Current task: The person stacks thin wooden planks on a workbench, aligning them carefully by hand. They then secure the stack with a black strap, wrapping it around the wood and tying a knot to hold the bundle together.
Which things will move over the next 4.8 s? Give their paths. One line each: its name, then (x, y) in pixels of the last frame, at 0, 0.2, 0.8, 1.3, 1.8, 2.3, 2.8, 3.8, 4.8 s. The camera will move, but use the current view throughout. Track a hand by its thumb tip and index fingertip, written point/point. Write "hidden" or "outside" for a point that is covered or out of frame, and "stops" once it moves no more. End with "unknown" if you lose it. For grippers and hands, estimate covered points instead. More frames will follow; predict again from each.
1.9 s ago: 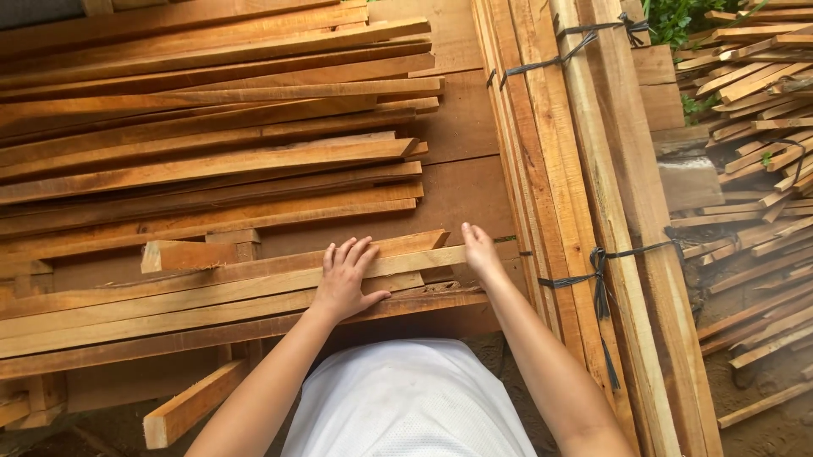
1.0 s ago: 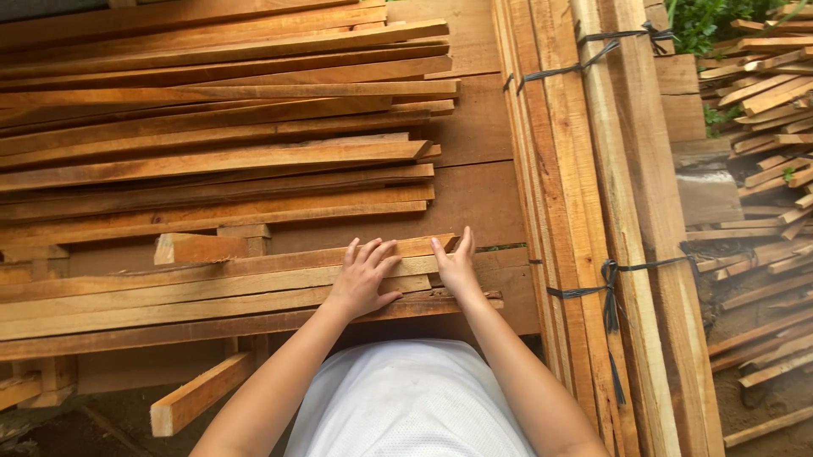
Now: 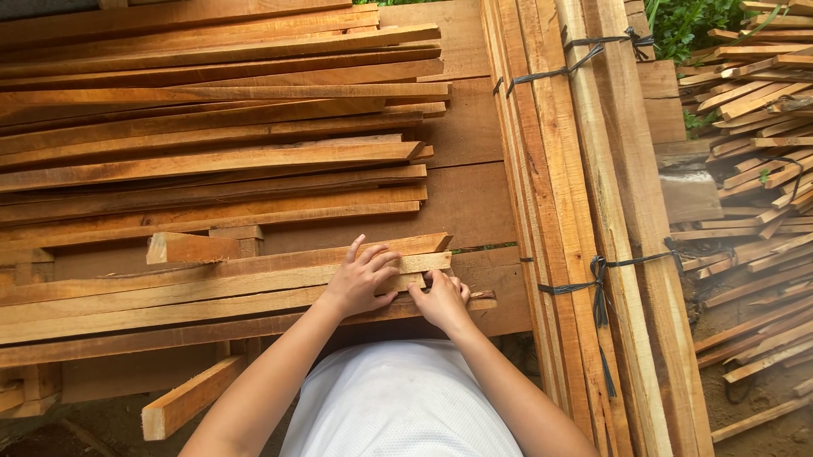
reddish-brown wooden plank: (239, 330) (239, 330) (239, 330) (239, 330) (239, 330) (239, 330) (227, 323) (220, 314) (229, 318)
left hand: (393, 292)/(395, 272) (390, 295)/(396, 272) (406, 320)/(406, 260) (397, 319)/(400, 263) (394, 321)/(398, 262) (393, 322)/(398, 263) (390, 310)/(389, 291) (394, 310)/(383, 256) (398, 310)/(389, 247)
right hand: (412, 286)/(426, 281) (411, 286)/(423, 280) (444, 282)/(460, 269) (446, 217)/(448, 222) (439, 224)/(427, 221) (440, 220)/(425, 229) (476, 251)/(458, 256) (435, 241)/(447, 244) (448, 226)/(452, 230)

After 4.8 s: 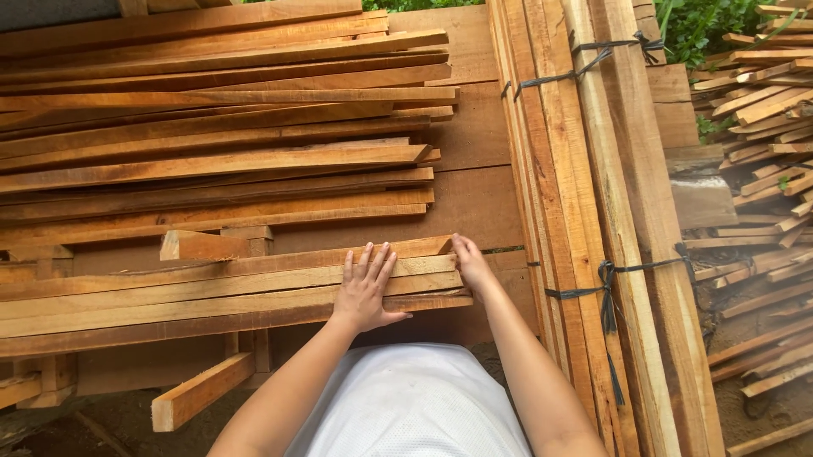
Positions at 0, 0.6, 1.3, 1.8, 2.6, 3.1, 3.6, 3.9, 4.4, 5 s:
long pale wooden plank: (225, 306) (222, 301) (221, 302) (218, 303) (210, 297) stops
reddish-brown wooden plank: (235, 322) (229, 323) (227, 324) (224, 323) (224, 310) stops
left hand: (403, 318)/(394, 254) (397, 321)/(394, 258) (397, 321)/(394, 257) (396, 319)/(395, 257) (392, 319)/(393, 257) (394, 317)/(396, 256) (392, 278)/(387, 241) (323, 269)/(318, 237) (198, 342)/(183, 278) (171, 340)/(157, 284)
right hand: (453, 234)/(457, 239) (442, 217)/(429, 223) (449, 232)/(450, 233) (442, 228)/(438, 228) (475, 235)/(448, 237) (459, 242)/(450, 241) (391, 258)/(401, 229) (324, 268)/(330, 240) (253, 291)/(274, 253) (226, 298)/(259, 281)

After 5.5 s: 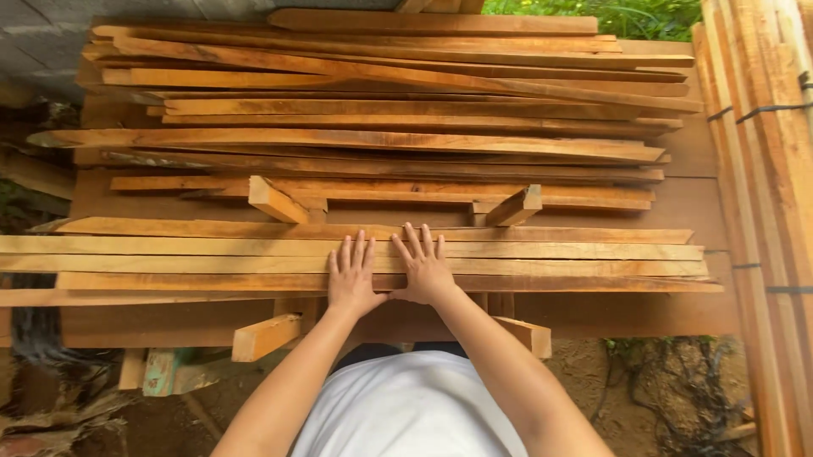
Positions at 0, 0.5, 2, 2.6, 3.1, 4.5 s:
orange plank with slanted end: (381, 232) (381, 232) (373, 258) (390, 266) (395, 251) (380, 262)
reddish-brown wooden plank: (387, 283) (392, 283) (377, 308) (394, 318) (396, 300) (385, 317)
left hand: (388, 299)/(371, 240) (327, 274)/(324, 293) (308, 254)/(333, 272) (340, 271)/(358, 282) (349, 262)/(355, 288) (306, 296)/(321, 303)
right hand: (395, 299)/(397, 237) (436, 264)/(434, 287) (353, 253)/(374, 246) (381, 252)/(398, 255) (379, 249)/(400, 227) (311, 253)/(343, 254)

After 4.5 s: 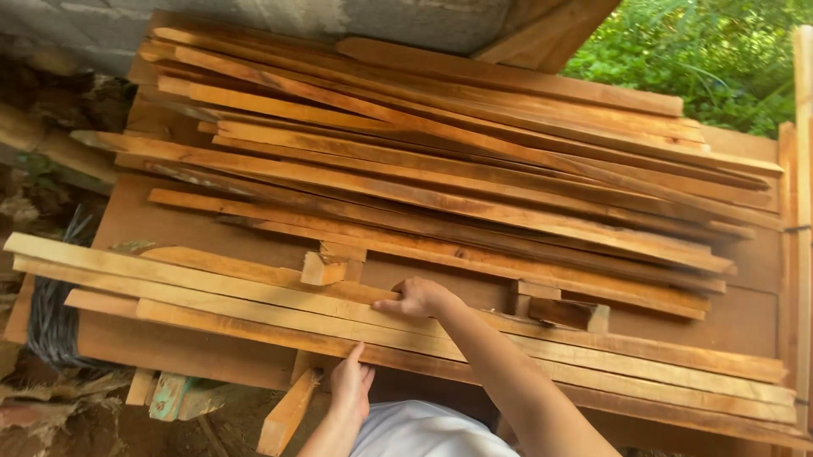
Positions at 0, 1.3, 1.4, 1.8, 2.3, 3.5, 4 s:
orange plank with slanted end: (426, 308) (418, 298) (419, 297) (417, 298) (425, 303) (444, 294) (444, 294)
reddish-brown wooden plank: (419, 363) (415, 350) (415, 349) (412, 350) (425, 355) (440, 355) (440, 355)
left hand: (358, 345)/(367, 350) (348, 296)/(363, 322) (346, 296)/(362, 323) (347, 303)/(362, 320) (347, 322)/(365, 319) (443, 376)/(426, 368) (417, 360)/(431, 305)
right hand: (377, 307)/(402, 306) (390, 306)/(411, 299) (392, 303)/(411, 297) (397, 306)/(415, 294) (401, 309)/(415, 295) (449, 375)/(443, 302) (446, 376)/(454, 312)

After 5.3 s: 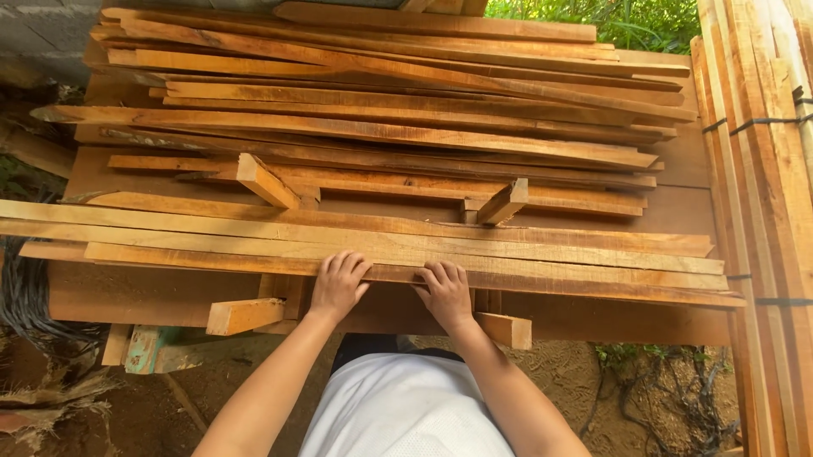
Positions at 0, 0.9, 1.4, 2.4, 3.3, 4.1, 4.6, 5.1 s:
left hand: (367, 286)/(370, 264) (370, 282)/(369, 266) (370, 303)/(372, 273) (366, 284)/(369, 260) (380, 284)/(377, 264) (382, 286)/(385, 271) (374, 280)/(388, 228) (396, 291)/(390, 230)
right hand: (415, 289)/(419, 271) (414, 285)/(419, 271) (414, 287)/(416, 275) (415, 286)/(418, 264) (417, 285)/(417, 278) (418, 291)/(425, 265) (392, 290)/(399, 226) (390, 252)/(406, 218)

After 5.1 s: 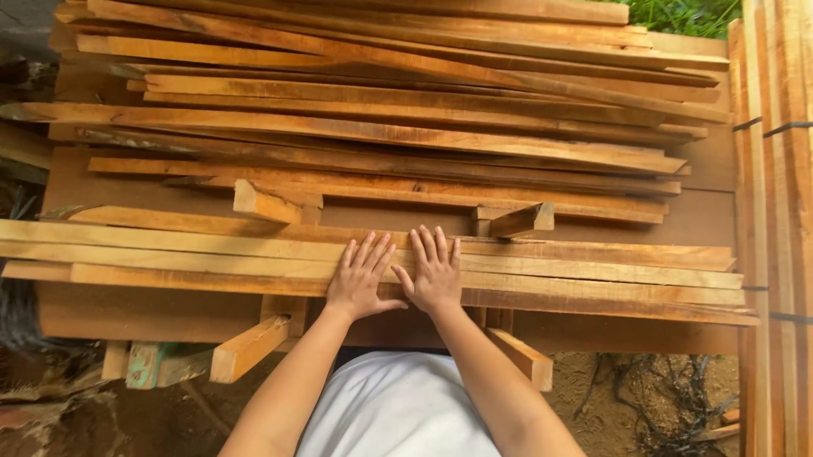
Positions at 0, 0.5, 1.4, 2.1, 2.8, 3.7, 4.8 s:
black strap: hidden hidden hidden hidden hidden (19, 275) (291, 241)
left hand: (401, 308)/(395, 246) (396, 306)/(389, 244) (371, 297)/(375, 241) (196, 281)/(194, 256) (35, 308)/(39, 302) (19, 313)/(19, 311) (233, 295)/(252, 279)
right hand: (395, 269)/(412, 233) (385, 303)/(406, 250) (410, 296)/(409, 246) (217, 283)/(203, 262) (61, 303)/(56, 293) (1, 289)/(25, 281) (240, 209)/(231, 204)

